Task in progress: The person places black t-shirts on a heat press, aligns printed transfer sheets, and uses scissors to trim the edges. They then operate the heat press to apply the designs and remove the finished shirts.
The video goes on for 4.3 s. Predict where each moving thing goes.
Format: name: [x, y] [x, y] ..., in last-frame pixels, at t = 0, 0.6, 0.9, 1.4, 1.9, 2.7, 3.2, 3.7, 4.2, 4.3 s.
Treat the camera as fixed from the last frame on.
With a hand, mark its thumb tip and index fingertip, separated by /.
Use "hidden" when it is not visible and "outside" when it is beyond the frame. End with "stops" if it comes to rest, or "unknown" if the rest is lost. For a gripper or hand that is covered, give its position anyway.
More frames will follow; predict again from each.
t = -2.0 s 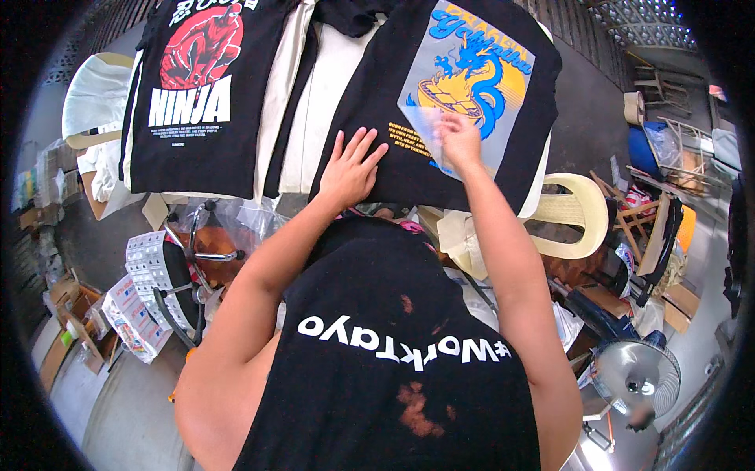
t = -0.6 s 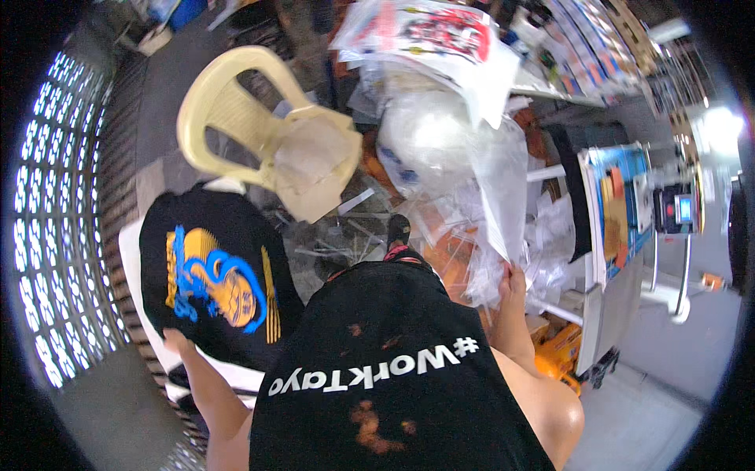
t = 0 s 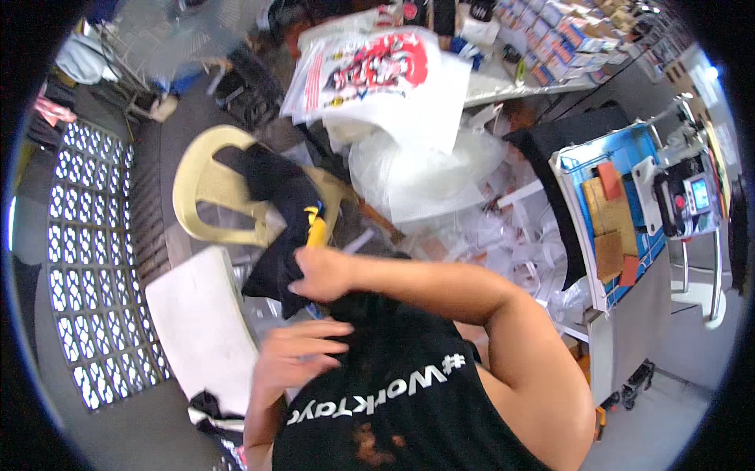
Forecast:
black t-shirt with blue dragon print: [287, 230] [509, 413] [540, 428] [618, 415] [694, 349] [645, 320] [658, 339] stops
small clear film square: hidden hidden hidden [603, 439] [603, 439] [665, 311] [682, 325] [656, 375] [624, 321] [619, 295]
sliding heat press head with blue plate: [637, 206] [637, 206] [637, 206] [637, 206] [637, 206] [637, 206] [637, 206] [654, 182] [695, 278] [693, 281]
left hand: [292, 332]/[293, 321] [508, 342]/[524, 317] [523, 367]/[565, 391] [639, 359]/[646, 349] [719, 238]/[716, 222] [664, 241]/[653, 220] [671, 303]/[673, 300] [648, 195]/[636, 174] [658, 344]/[676, 315] [642, 304]/[646, 298]
right hand: [289, 290]/[304, 263] [565, 396]/[582, 378] [567, 432]/[591, 422] [604, 454]/[613, 448] [699, 373]/[700, 367] [653, 318]/[655, 311] [659, 313]/[662, 308] [640, 379]/[642, 378] [661, 352]/[666, 351] [661, 336]/[671, 331]

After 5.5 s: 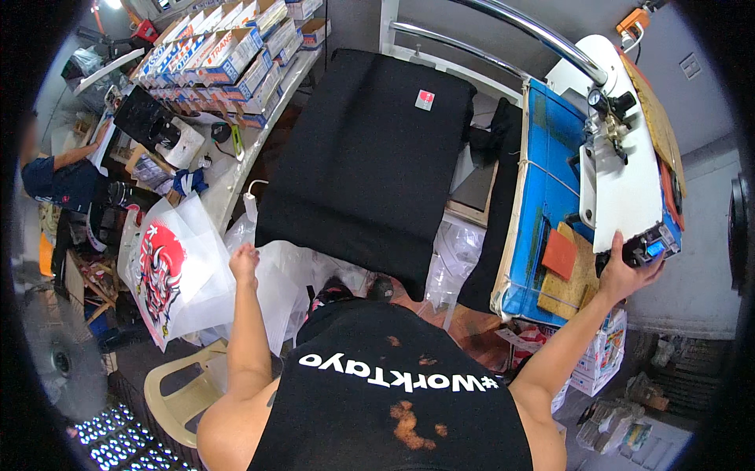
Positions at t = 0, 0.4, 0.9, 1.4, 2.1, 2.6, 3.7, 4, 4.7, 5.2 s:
sliding heat press head with blue plate: [590, 194] [600, 207] [588, 183] stops
black t-shirt with small red logo: [366, 165] [366, 165] [361, 134] [522, 313] [377, 274] [338, 254] [378, 145] [374, 147] [379, 151] [380, 150]
left hand: [246, 244]/[250, 243] [293, 116]/[313, 142] [379, 58]/[373, 66] [511, 247]/[540, 237] [271, 256]/[259, 236] [217, 207]/[224, 203] [338, 36]/[330, 40] [391, 67]/[393, 61] [340, 51]/[335, 54] [391, 63]/[387, 61]
right hand: [618, 232]/[664, 249] [629, 248]/[662, 257] [502, 94]/[480, 101] [600, 446]/[660, 403] [486, 331]/[486, 321] [471, 306]/[466, 288] [496, 81]/[498, 85] [409, 80]/[418, 72] [480, 92]/[484, 95] [435, 76]/[444, 80]

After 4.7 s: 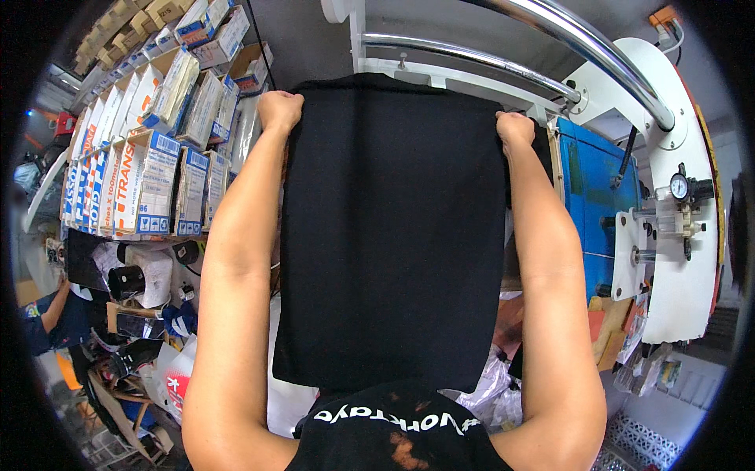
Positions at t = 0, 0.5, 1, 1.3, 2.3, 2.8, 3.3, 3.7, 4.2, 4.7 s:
black t-shirt with small red logo: [392, 233] [394, 235] [387, 236] [382, 236] [390, 237] [394, 255] [376, 266] [389, 244] [389, 235] [383, 231]
left hand: [298, 97]/[293, 102] [378, 105]/[369, 100] [294, 123]/[305, 127] [272, 118]/[266, 119] [287, 232]/[303, 236] [252, 312]/[264, 304] [250, 311]/[258, 302] [304, 298]/[318, 298] [256, 133]/[277, 130] [256, 152]/[265, 147]
right hand: [500, 117]/[502, 117] [442, 111]/[453, 110] [494, 141]/[482, 143] [507, 146]/[508, 148] [503, 272]/[485, 271] [511, 330]/[502, 321] [512, 328]/[505, 318] [470, 320]/[458, 317] [521, 245]/[490, 245] [513, 167]/[522, 164]

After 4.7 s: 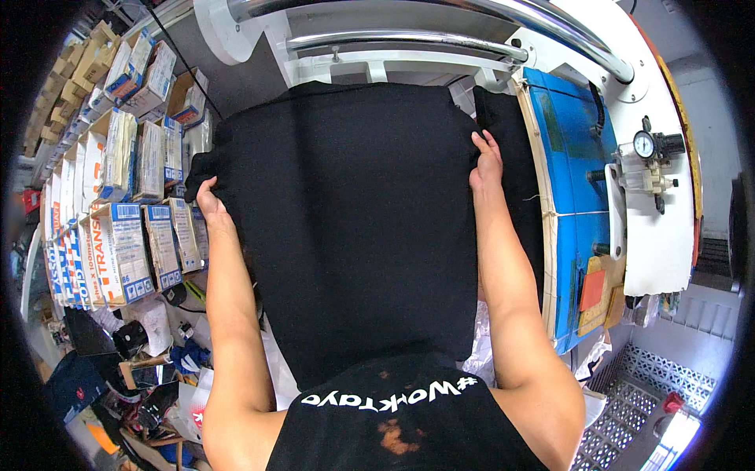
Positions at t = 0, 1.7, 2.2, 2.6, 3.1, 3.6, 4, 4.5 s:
black t-shirt with small red logo: [354, 224] [400, 219] stops
red demon mask transfer sheet: hidden [234, 437] [226, 434] [257, 467] [353, 271] [351, 293] [341, 293] [341, 295]
black-handled scissors: hidden hidden hidden hidden [534, 293] [408, 244] [415, 235] [413, 237]
left hand: [214, 177]/[221, 168] [261, 393]/[241, 384] [228, 446]/[220, 437] outside [279, 185]/[286, 161] [144, 348]/[135, 348] [148, 348]/[131, 365] [151, 347]/[133, 362]

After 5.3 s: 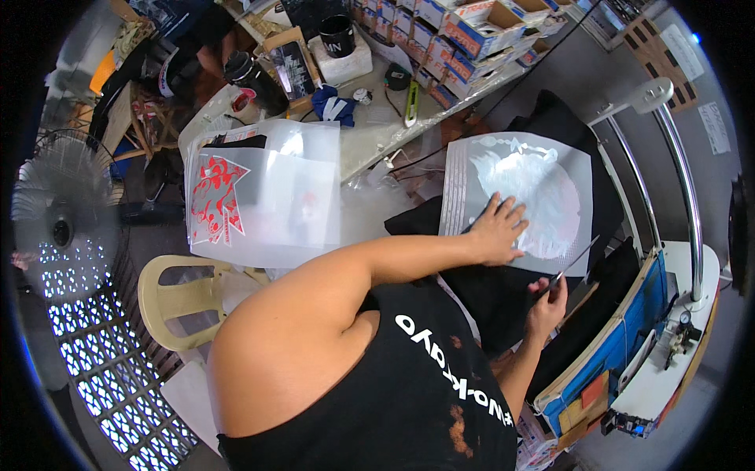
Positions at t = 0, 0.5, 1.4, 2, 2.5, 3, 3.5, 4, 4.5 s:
red demon mask transfer sheet: [517, 203] [520, 198] [536, 210] [541, 219] [508, 224] [533, 195] [536, 201] [536, 210] [539, 222]
black-handled scissors: [563, 273] [511, 330] [506, 310] [518, 300] [564, 267] [490, 319] [502, 306] [514, 294] [537, 277]
left hand: [521, 251]/[525, 221] [526, 253]/[543, 231] [513, 283]/[520, 282] [521, 290]/[530, 293] [494, 294]/[509, 269] [514, 220]/[529, 204] [515, 277]/[525, 274] [524, 284]/[527, 284] [522, 296]/[528, 298]
right hand: [545, 283]/[557, 272] [503, 340]/[504, 327] [495, 318]/[503, 305] [513, 300]/[517, 292] [564, 260]/[567, 257] [477, 336]/[488, 319] [492, 310]/[500, 299] [510, 295]/[513, 287] [539, 273]/[540, 265]

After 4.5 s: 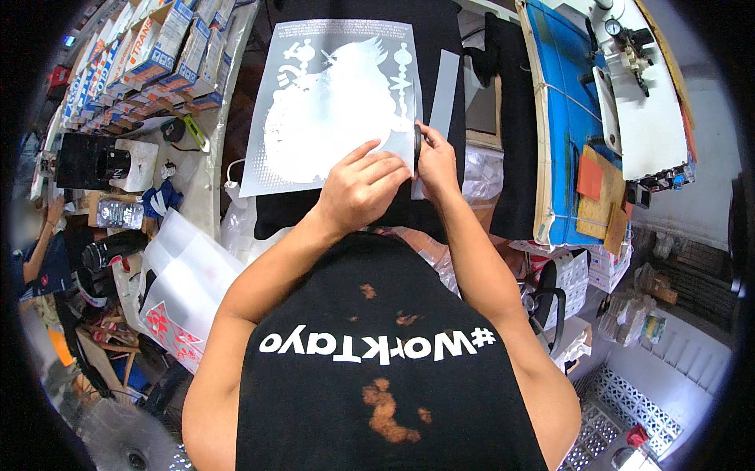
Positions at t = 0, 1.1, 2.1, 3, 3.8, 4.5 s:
red demon mask transfer sheet: [334, 106] [329, 112] [332, 94] [335, 95] [341, 121] [338, 125]
black-handled scissors: [418, 135] [488, 123] [412, 200] [411, 165] [418, 108] [422, 114]
narrow strip of clear film: [442, 100] [501, 107] hidden hidden hidden hidden
left hand: [397, 176]/[403, 173] [330, 110]/[305, 94] [387, 167]/[393, 156] [393, 169]/[398, 160] [405, 197]/[416, 190] [390, 212]/[403, 205]
right hand: [413, 131]/[411, 123] [482, 143]/[488, 121] [407, 217]/[407, 193] [406, 162]/[404, 149] [412, 109]/[408, 106] [417, 110]/[414, 104]

